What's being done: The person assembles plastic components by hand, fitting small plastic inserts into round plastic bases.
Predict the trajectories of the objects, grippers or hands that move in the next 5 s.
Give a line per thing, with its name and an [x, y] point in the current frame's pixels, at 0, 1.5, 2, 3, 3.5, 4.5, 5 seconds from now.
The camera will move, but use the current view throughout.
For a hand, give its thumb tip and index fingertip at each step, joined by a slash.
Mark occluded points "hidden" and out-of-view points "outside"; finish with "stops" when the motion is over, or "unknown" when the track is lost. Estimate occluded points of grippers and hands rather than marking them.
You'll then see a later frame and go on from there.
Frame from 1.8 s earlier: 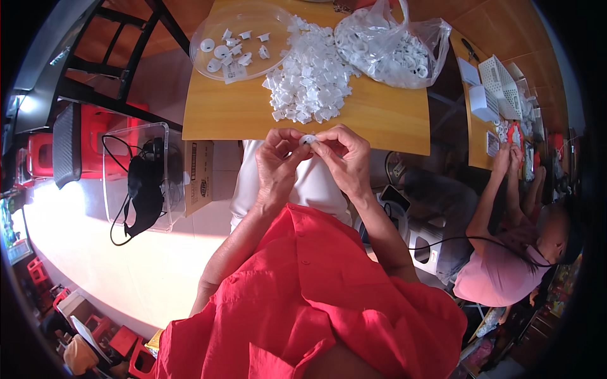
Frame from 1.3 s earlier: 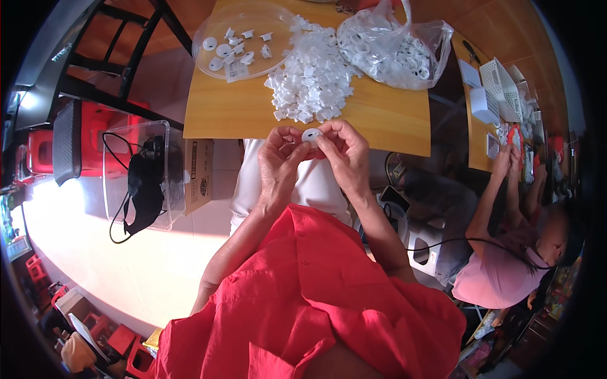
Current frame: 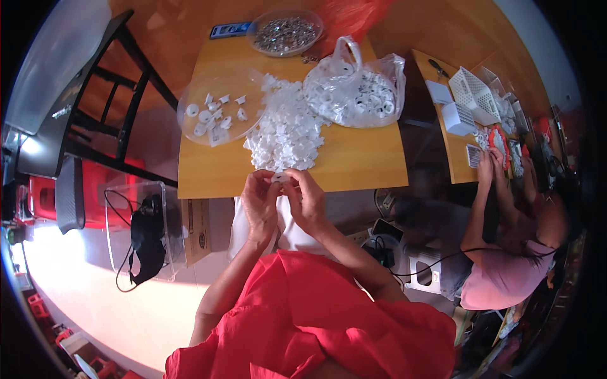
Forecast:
round white plastic base with insert: [280, 177] [223, 108] stops
round white plastic base: hidden [363, 98] [328, 137] [272, 207] [269, 201] [272, 208] [270, 199]
small white plastic insert: hidden hidden hidden [310, 126] [305, 138] [279, 193] [282, 191]
left hand: [278, 183]/[273, 175] [252, 192]/[254, 187] [277, 189]/[282, 177] [263, 206]/[267, 197] [257, 200]/[265, 189] [259, 195]/[276, 191] [255, 193]/[269, 184]
right hand: [289, 183]/[288, 174] [376, 96]/[373, 90] [343, 137]/[346, 121] [313, 131]/[313, 124] [311, 139]/[310, 134] [289, 192]/[288, 189] [289, 193]/[284, 179]

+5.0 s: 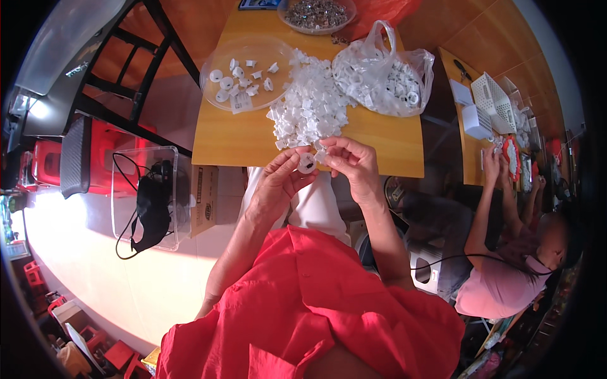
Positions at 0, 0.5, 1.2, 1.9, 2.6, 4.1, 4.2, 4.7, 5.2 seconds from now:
small white plastic insert: [321, 155] [321, 153] [319, 154] [311, 168] [320, 164] [314, 168] [313, 168] [319, 164] [322, 163]
left hand: [293, 155]/[306, 149] [289, 156]/[305, 151] [290, 157]/[305, 154] [289, 159]/[305, 162] [292, 160]/[306, 157] [295, 164]/[308, 157] [295, 164]/[308, 156] [296, 163]/[309, 158] [295, 162]/[309, 161]
right hand: [327, 158]/[323, 143] [328, 154]/[320, 142] [325, 157]/[321, 147] [318, 170]/[318, 166] [323, 165]/[324, 155] [321, 171]/[317, 161] [320, 171]/[317, 161] [327, 166]/[326, 157] [328, 164]/[327, 157]

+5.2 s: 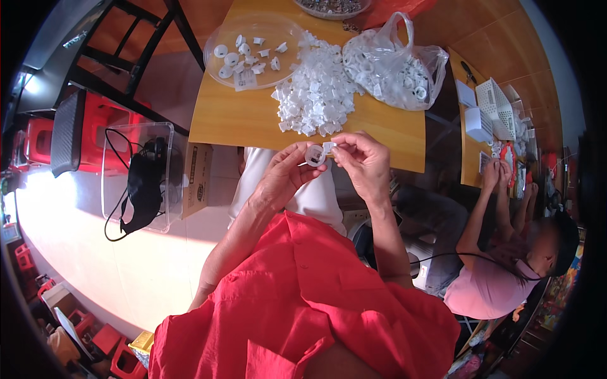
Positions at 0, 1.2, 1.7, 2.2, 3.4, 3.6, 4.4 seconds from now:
small white plastic insert: [328, 148] [324, 155] [323, 161] [319, 164] hidden hidden hidden
left hand: [300, 145]/[315, 145] [299, 150]/[315, 152] [304, 151]/[319, 156] [304, 152]/[318, 155] [315, 160]/[323, 151] [314, 160]/[319, 149] [314, 167]/[318, 150]
right hand: [335, 149]/[335, 142] [333, 154]/[334, 149] [335, 161]/[335, 158] [333, 166]/[330, 164] [327, 160]/[326, 148] [326, 157]/[323, 149] [326, 164]/[327, 151]

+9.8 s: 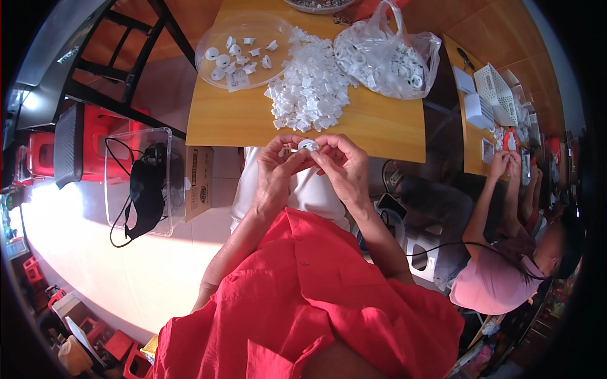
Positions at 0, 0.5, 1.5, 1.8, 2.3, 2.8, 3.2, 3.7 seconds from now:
round white plastic base: [307, 146] [305, 144] [299, 144] [273, 98] [225, 68] stops
round white plastic base: hidden hidden hidden hidden hidden [389, 63] [400, 61] [348, 110]
left hand: [304, 150]/[304, 141] [304, 149]/[302, 140] [300, 149]/[299, 142] [267, 103]/[270, 92] [234, 72]/[235, 57] [253, 137]/[254, 128] [271, 134]/[273, 129] [329, 120]/[331, 101]
right hand: [315, 152]/[316, 144] [313, 148]/[314, 148] [306, 145]/[307, 146] [327, 129]/[326, 123] [399, 60]/[397, 56] [386, 63]/[388, 56] [402, 61]/[399, 56] [359, 103]/[342, 106]

